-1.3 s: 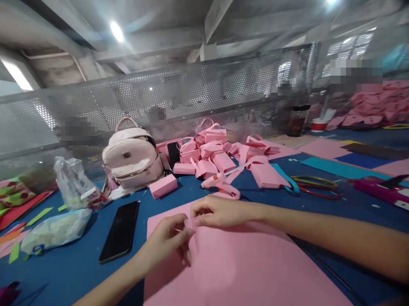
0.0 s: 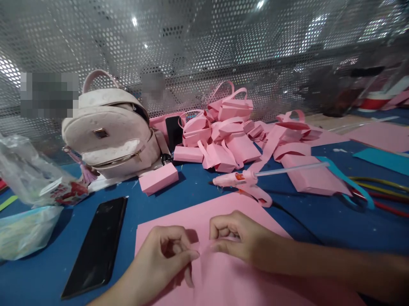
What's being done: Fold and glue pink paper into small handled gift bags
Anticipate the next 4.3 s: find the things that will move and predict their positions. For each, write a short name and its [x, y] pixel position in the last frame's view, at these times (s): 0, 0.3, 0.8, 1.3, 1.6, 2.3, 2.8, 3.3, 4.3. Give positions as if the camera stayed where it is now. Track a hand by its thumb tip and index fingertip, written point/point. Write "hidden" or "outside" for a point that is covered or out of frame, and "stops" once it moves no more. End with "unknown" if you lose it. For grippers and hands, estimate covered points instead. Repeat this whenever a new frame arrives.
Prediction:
large pink paper sheet: [240, 282] [241, 285] [247, 293] [247, 294] [245, 292] [245, 284] [237, 272] stops
left hand: [209, 254]/[188, 261] [207, 250]/[190, 263] [206, 250]/[194, 251] [206, 250]/[193, 253] [207, 256]/[193, 257] [203, 256]/[193, 259] [191, 240]/[172, 243] [191, 249]/[171, 252] [191, 258]/[171, 255]
right hand: [209, 248]/[222, 250] [209, 247]/[223, 249] [209, 247]/[218, 251] [210, 245]/[221, 249] [209, 241]/[220, 245] [207, 238]/[222, 241] outside/[192, 234] [220, 303]/[191, 233] [224, 303]/[192, 236]

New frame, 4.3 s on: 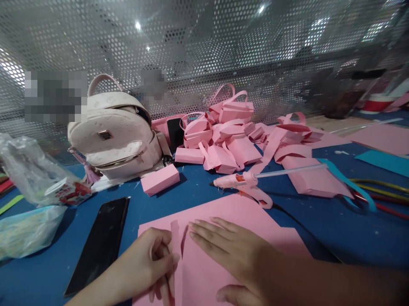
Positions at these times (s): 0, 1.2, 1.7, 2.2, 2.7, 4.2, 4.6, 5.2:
large pink paper sheet: [236, 270] [238, 270] [237, 270] [238, 271] [237, 272] outside outside outside
narrow pink paper strip: [177, 262] [178, 261] [178, 261] [172, 261] [173, 261] [191, 247] [247, 213] [289, 277]
left hand: [191, 257]/[172, 255] [187, 284]/[167, 276] [177, 294]/[162, 280] [178, 300]/[164, 288] [177, 304]/[162, 288] [185, 283]/[178, 246] [143, 301]/[153, 273] [171, 259]/[171, 240]
right hand: [224, 303]/[193, 237] [222, 298]/[191, 236] [222, 295]/[192, 238] [221, 299]/[193, 237] [221, 299]/[193, 237] [201, 261]/[200, 261] [225, 244]/[235, 250] [247, 296]/outside

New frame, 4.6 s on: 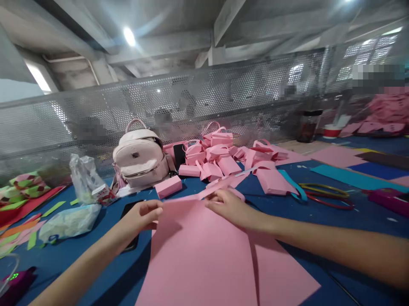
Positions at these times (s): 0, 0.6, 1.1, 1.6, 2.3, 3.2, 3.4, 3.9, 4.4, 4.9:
large pink paper sheet: [201, 253] [191, 256] [162, 266] [167, 254] [167, 234] [169, 237] [170, 236] [169, 237] [171, 239] [171, 241]
narrow pink paper strip: [214, 189] [228, 210] [205, 264] [203, 250] [202, 232] stops
left hand: [168, 207]/[169, 215] [178, 199]/[177, 206] [193, 219]/[185, 227] [195, 219]/[192, 227] [194, 216]/[192, 225] [194, 218]/[195, 222] [195, 222]/[195, 225] [191, 220]/[193, 223] [195, 224]/[196, 225] [190, 224]/[191, 226]
right hand: [203, 203]/[209, 209] [211, 221]/[222, 224] [205, 225]/[196, 221] [195, 222]/[201, 226] [193, 217]/[201, 224] [196, 221]/[203, 221] [194, 220]/[203, 221] [193, 218]/[205, 218] [193, 222]/[204, 223] [195, 221]/[205, 222]

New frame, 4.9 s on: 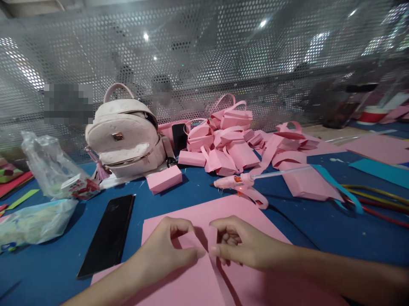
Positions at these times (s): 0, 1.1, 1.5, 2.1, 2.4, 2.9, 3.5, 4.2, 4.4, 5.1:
large pink paper sheet: [165, 285] [166, 285] [165, 285] [166, 280] [167, 279] [166, 278] [165, 276] [130, 265] [88, 257] [91, 267]
narrow pink paper strip: [219, 274] [218, 274] [216, 271] [217, 270] [215, 264] [216, 263] [217, 263] [220, 252] [222, 263] [256, 281]
left hand: [196, 250]/[198, 256] [199, 260]/[204, 259] [198, 257]/[202, 256] [196, 252]/[204, 256] [195, 247]/[198, 249] [193, 244]/[196, 245] [192, 240]/[190, 241] [151, 217]/[148, 221] [111, 197]/[110, 204] [192, 226]/[188, 242]
right hand: [205, 257]/[220, 252] [213, 272]/[219, 263] [212, 272]/[219, 265] [212, 272]/[219, 267] [214, 288]/[223, 268] [213, 278]/[223, 264] [211, 276]/[221, 266] [208, 252]/[216, 261] [208, 256]/[216, 250] [230, 269]/[236, 292]

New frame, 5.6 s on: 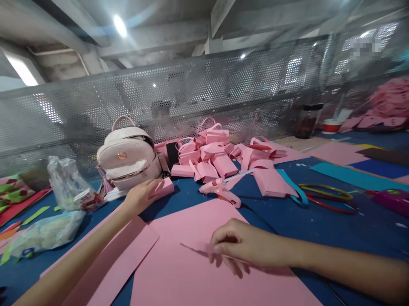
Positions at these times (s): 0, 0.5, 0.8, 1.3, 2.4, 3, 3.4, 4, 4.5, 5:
narrow pink paper strip: [220, 256] [224, 245] [226, 231] [211, 251] [193, 218] [196, 218] [197, 220] [198, 225] [195, 229] [200, 263]
small folded pink paper bag: [161, 189] [160, 194] [163, 219] [191, 260] [200, 252] [204, 252] [208, 253] [206, 259] [201, 267] [179, 278]
left hand: [156, 193]/[163, 182] [144, 197]/[158, 188] [151, 203]/[155, 205] [171, 240]/[175, 239] [180, 214]/[173, 222] [181, 215]/[173, 227] [181, 215]/[179, 225] [186, 224]/[181, 225] [190, 233]/[174, 234] [185, 259]/[187, 227]
right hand: [212, 251]/[217, 267] [207, 239]/[218, 258] [208, 217]/[212, 230] [190, 248]/[210, 255] [199, 223]/[204, 232] [199, 222]/[193, 229] [193, 220]/[198, 227] [198, 228]/[203, 232] [194, 231]/[203, 237] [185, 253]/[201, 250]

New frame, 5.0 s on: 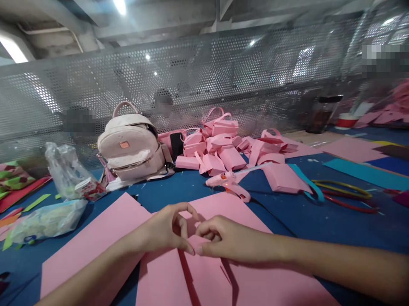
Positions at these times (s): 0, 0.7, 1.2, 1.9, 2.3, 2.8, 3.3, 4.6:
narrow pink paper strip: [214, 262] [209, 264] [202, 254] [196, 249] [192, 248] [192, 240] [189, 242] [186, 236]
small folded pink paper bag: [189, 274] [185, 267] [188, 255] [185, 252] [183, 247] [184, 242] [179, 245] [175, 241]
left hand: [197, 257]/[197, 222] [206, 251]/[211, 222] [186, 212]/[193, 214] unknown
right hand: [198, 250]/[214, 248] [212, 236]/[215, 243] [205, 228]/[207, 231] [199, 245]/[207, 249] [201, 246]/[203, 249] [195, 283]/[205, 287] [200, 275]/[202, 280] [206, 300]/[199, 291]

